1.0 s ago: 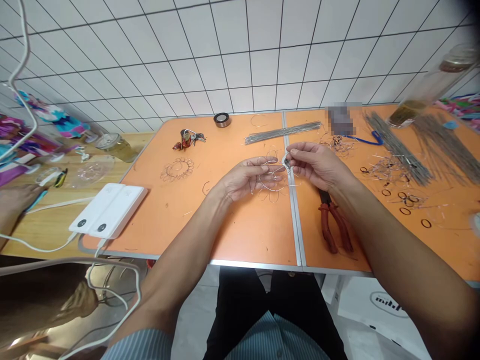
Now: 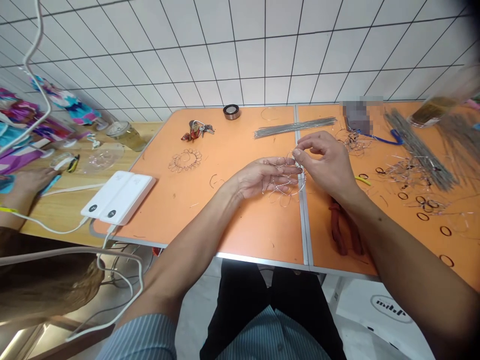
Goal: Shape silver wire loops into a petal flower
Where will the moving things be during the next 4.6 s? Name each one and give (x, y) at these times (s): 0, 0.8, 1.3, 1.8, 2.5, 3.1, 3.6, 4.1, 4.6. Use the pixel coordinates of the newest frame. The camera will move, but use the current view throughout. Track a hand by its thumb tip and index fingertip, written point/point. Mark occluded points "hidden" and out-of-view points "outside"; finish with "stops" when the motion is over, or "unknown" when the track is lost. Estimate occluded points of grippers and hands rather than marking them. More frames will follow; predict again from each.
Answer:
silver wire petal flower: (283, 180) (280, 185) (280, 178) (279, 175) (279, 171) (278, 169) (277, 167) (276, 166) (271, 176)
left hand: (287, 171)/(296, 164) (286, 176)/(297, 170) (283, 171)/(292, 164) (281, 167)/(288, 160) (279, 164)/(284, 157) (280, 162)/(284, 156) (277, 159)/(281, 154) (273, 158)/(279, 152) (272, 169)/(274, 162)
right hand: (294, 151)/(294, 155) (289, 160)/(288, 163) (299, 149)/(295, 150) (301, 149)/(297, 149) (302, 149)/(296, 148) (303, 149)/(297, 148) (302, 149)/(297, 149) (298, 136)/(294, 153) (287, 162)/(290, 158)

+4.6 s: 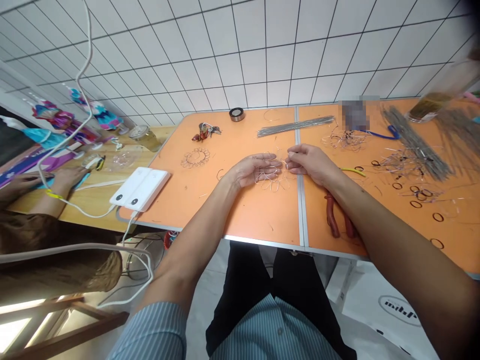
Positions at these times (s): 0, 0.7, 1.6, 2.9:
left hand: (273, 163)/(275, 158) (253, 166)/(254, 158) (260, 288)/(260, 288) (264, 299)/(270, 289)
right hand: (286, 157)/(289, 153) (287, 161)/(287, 158) (273, 276)/(268, 281) (276, 286)/(270, 291)

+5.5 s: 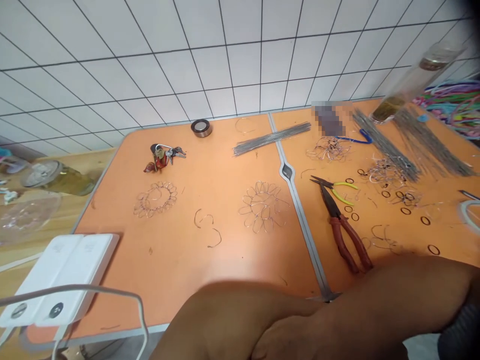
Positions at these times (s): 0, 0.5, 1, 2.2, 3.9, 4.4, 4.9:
silver wire petal flower: (263, 207) (263, 207) (263, 207) (261, 200) (240, 183) stops
small curved wire piece: (217, 240) (217, 240) (217, 240) (217, 240) hidden (182, 238) (182, 238)

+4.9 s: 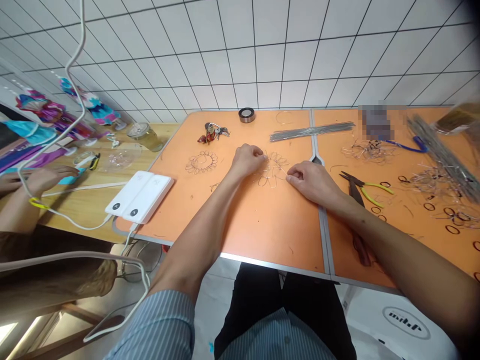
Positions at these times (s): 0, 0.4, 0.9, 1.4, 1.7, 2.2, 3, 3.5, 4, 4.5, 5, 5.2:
silver wire petal flower: (271, 169) (273, 172) (279, 170) (284, 172) (286, 174) (287, 173) (288, 173) (290, 175) (291, 176) (290, 173) stops
right hand: (290, 176)/(289, 181) (291, 175)/(289, 178) (297, 172)/(294, 176) (299, 165)/(301, 170) (298, 166)/(299, 166) (304, 170)/(301, 160) (302, 157)/(303, 160) (300, 160)/(304, 159) (299, 159)/(305, 159) stops

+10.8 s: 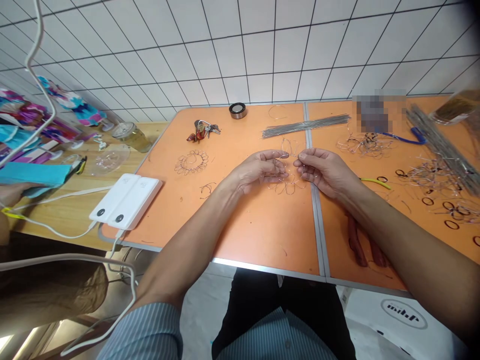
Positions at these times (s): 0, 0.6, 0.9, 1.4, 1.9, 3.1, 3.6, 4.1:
left hand: (279, 173)/(286, 157) (277, 173)/(284, 158) (278, 174)/(285, 159) (282, 170)/(284, 157) (281, 163)/(282, 156) (280, 161)/(281, 155) stops

